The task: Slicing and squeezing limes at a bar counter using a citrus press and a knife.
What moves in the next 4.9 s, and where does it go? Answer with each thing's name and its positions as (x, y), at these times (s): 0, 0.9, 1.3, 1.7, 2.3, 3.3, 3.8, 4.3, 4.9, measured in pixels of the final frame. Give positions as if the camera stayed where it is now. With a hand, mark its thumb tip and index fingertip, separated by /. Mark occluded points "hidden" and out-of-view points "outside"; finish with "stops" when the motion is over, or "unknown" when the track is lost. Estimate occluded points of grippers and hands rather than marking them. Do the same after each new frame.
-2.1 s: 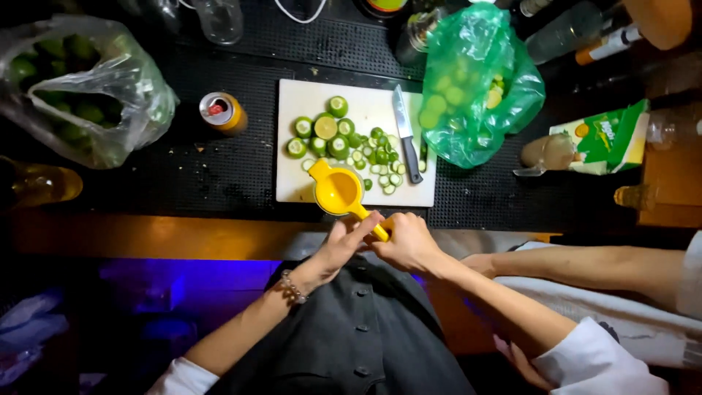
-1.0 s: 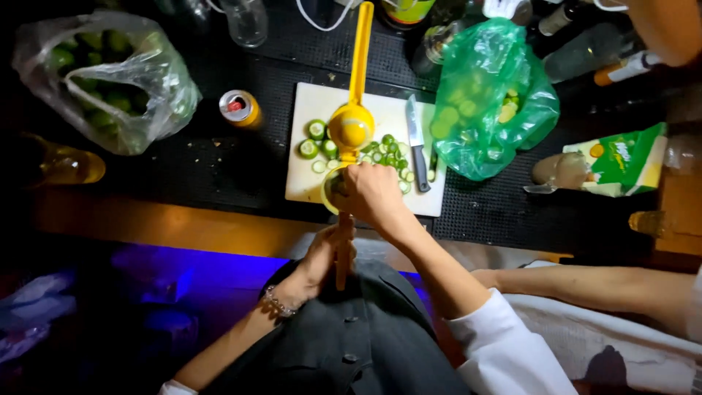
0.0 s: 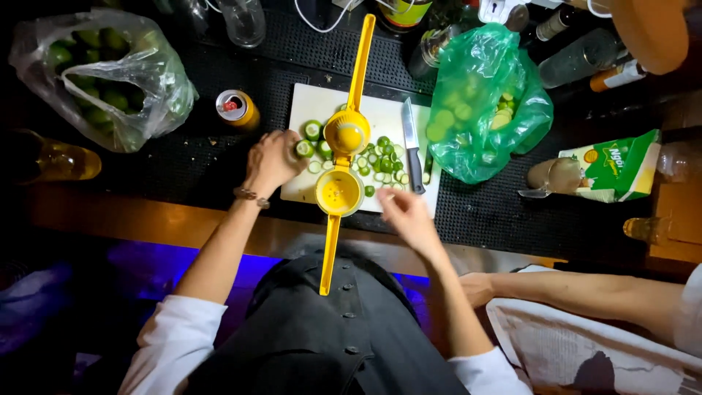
yellow citrus press: (342, 162) (342, 162) (339, 193) (334, 185) (322, 179) (325, 139) (323, 158) stops
green lime half: (304, 148) (333, 189) hidden hidden hidden (327, 164) (328, 178) (346, 172) (377, 163)
left hand: (305, 155)/(295, 142) (325, 183)/(318, 175) (306, 200)/(347, 218) (347, 214)/(348, 218) (337, 201)/(320, 214) (330, 194)/(333, 211) (286, 153)/(289, 159) (324, 120)/(318, 113) (317, 126)/(306, 127)
right hand: (383, 196)/(380, 193) (386, 66)/(370, 62) (373, 182)/(379, 183) (353, 247)/(327, 249) (290, 238)/(293, 250) (319, 164)/(345, 162) (322, 181)/(344, 174) (313, 185)/(325, 180) (374, 176)/(389, 158)

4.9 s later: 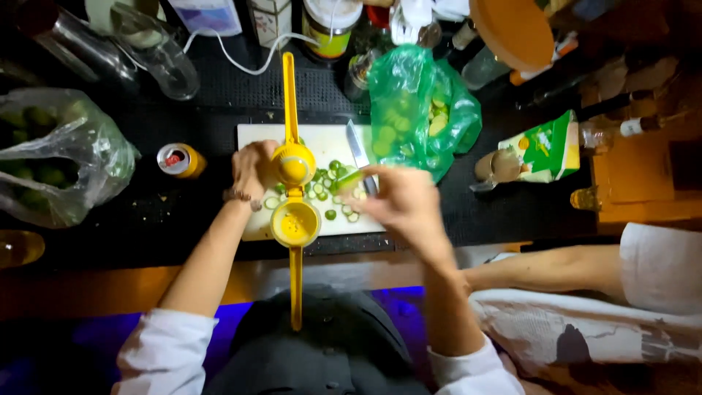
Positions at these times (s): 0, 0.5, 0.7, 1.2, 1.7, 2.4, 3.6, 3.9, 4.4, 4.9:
yellow citrus press: (294, 193) (294, 193) (294, 193) (294, 193) (301, 208) (303, 204) (301, 183) (294, 193) (293, 184) (293, 184)
green lime half: hidden (243, 193) (293, 205) (304, 210) hidden hidden (304, 212) (297, 219) hidden hidden
left hand: (290, 154)/(279, 156) (239, 192)/(241, 183) (293, 210)/(283, 198) (287, 198)/(286, 195) (303, 230)/(325, 242) (327, 236)/(326, 250) (320, 253)/(318, 262) (302, 264)/(304, 261) (253, 171)/(256, 149) (269, 169)/(264, 152)
right hand: (348, 193)/(360, 175) (445, 137)/(475, 106) (390, 157)/(412, 118) (338, 135)/(347, 109) (341, 202)/(341, 219) (308, 281)/(310, 295) (298, 221)/(323, 214) (297, 231)/(307, 214) (414, 146)/(427, 137) (365, 213)/(371, 202)

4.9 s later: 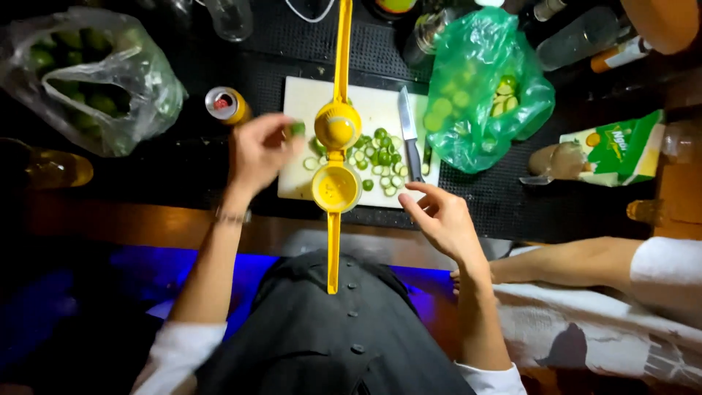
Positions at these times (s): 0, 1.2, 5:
yellow citrus press: (336, 157) (345, 183) (355, 162)
left hand: (304, 142)/(300, 124) (329, 204)/(358, 220) (337, 235)/(346, 223)
right hand: (402, 197)/(408, 186) (388, 235)/(381, 243) (365, 197)/(368, 188)

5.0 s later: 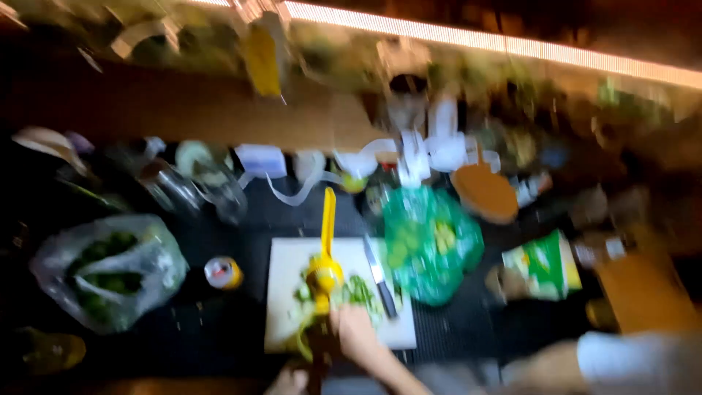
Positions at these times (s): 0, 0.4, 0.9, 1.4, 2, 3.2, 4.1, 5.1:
yellow citrus press: (322, 296) (305, 308) (333, 289) (333, 289) (334, 302) (343, 315) (288, 348) (321, 339)
green lime half: (301, 285) (301, 285) (301, 285) (308, 280) hidden (344, 318) hidden hidden
left hand: (315, 375)/(321, 361) (305, 377)/(301, 386) (296, 295)/(295, 281) (307, 291)/(298, 276) (325, 349)/(324, 340) (295, 321)/(296, 331) unknown
right hand: (335, 328)/(337, 318) (395, 261)/(397, 259) (381, 296)/(383, 287) (382, 306)/(385, 296) (353, 272)/(350, 258) (355, 291)/(353, 279) outside outside

